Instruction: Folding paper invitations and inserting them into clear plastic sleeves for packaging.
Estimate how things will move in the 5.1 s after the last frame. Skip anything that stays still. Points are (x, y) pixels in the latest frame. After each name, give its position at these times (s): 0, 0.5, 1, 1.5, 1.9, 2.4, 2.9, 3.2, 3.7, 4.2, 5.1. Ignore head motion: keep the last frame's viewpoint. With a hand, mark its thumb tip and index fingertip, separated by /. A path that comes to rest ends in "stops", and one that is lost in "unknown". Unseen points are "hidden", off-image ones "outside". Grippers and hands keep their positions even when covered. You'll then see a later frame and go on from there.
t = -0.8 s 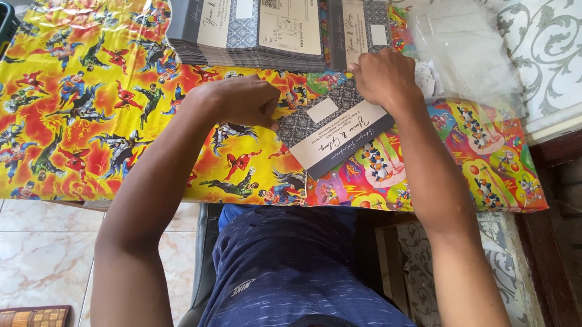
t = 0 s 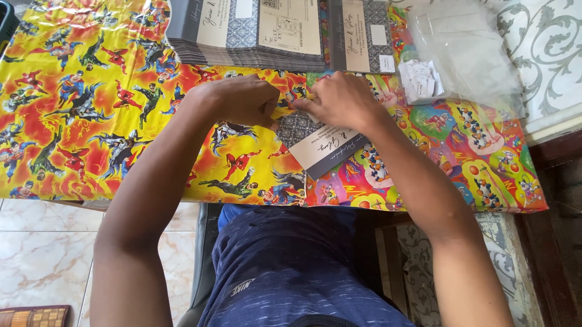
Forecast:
grey and cream folded invitation card: (334, 132) (334, 132) (334, 132) (334, 132) (334, 132) (334, 132) (334, 132) (334, 132) (334, 132) (340, 126) (343, 96)
left hand: (273, 128)/(267, 119) (272, 127)/(267, 120) (272, 126)/(267, 120) (274, 128)/(261, 117) (274, 128)/(260, 118) (274, 129)/(260, 118) (273, 127)/(269, 119) (273, 128)/(269, 120) (274, 129)/(262, 118) (311, 167)/(315, 136) (333, 106)/(324, 116)
right hand: (292, 101)/(327, 111) (274, 115)/(309, 118) (274, 116)/(310, 118) (327, 88)/(359, 91) (335, 81)/(367, 80) (335, 81)/(366, 80) (276, 111)/(308, 116) (273, 115)/(308, 117) (336, 81)/(364, 88) (346, 75)/(366, 78) (377, 17)/(378, 29)

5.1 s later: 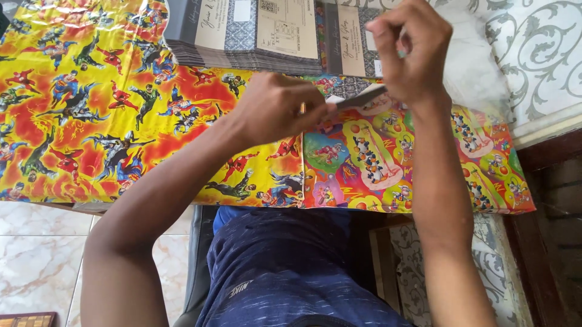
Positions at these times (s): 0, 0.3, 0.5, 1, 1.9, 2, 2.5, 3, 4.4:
grey and cream folded invitation card: (346, 98) (326, 82) (322, 81) (321, 82) (299, 48) (300, 49) (305, 68) (314, 83) (318, 50)
left hand: (333, 109)/(323, 118) (316, 71)/(306, 72) (316, 70)/(304, 71) (313, 68)/(303, 70) (238, 5)/outside (236, 4)/(234, 1) (269, 35)/(264, 42) (302, 70)/(297, 75) (313, 79)/(309, 98)
right hand: (375, 23)/(376, 34) (317, 65)/(313, 54) (310, 69)/(322, 69) (312, 57)/(322, 67) (382, 21)/(384, 30) (382, 23)/(383, 30) (355, 39)/(350, 49) (317, 59)/(314, 64) (356, 32)/(354, 14)

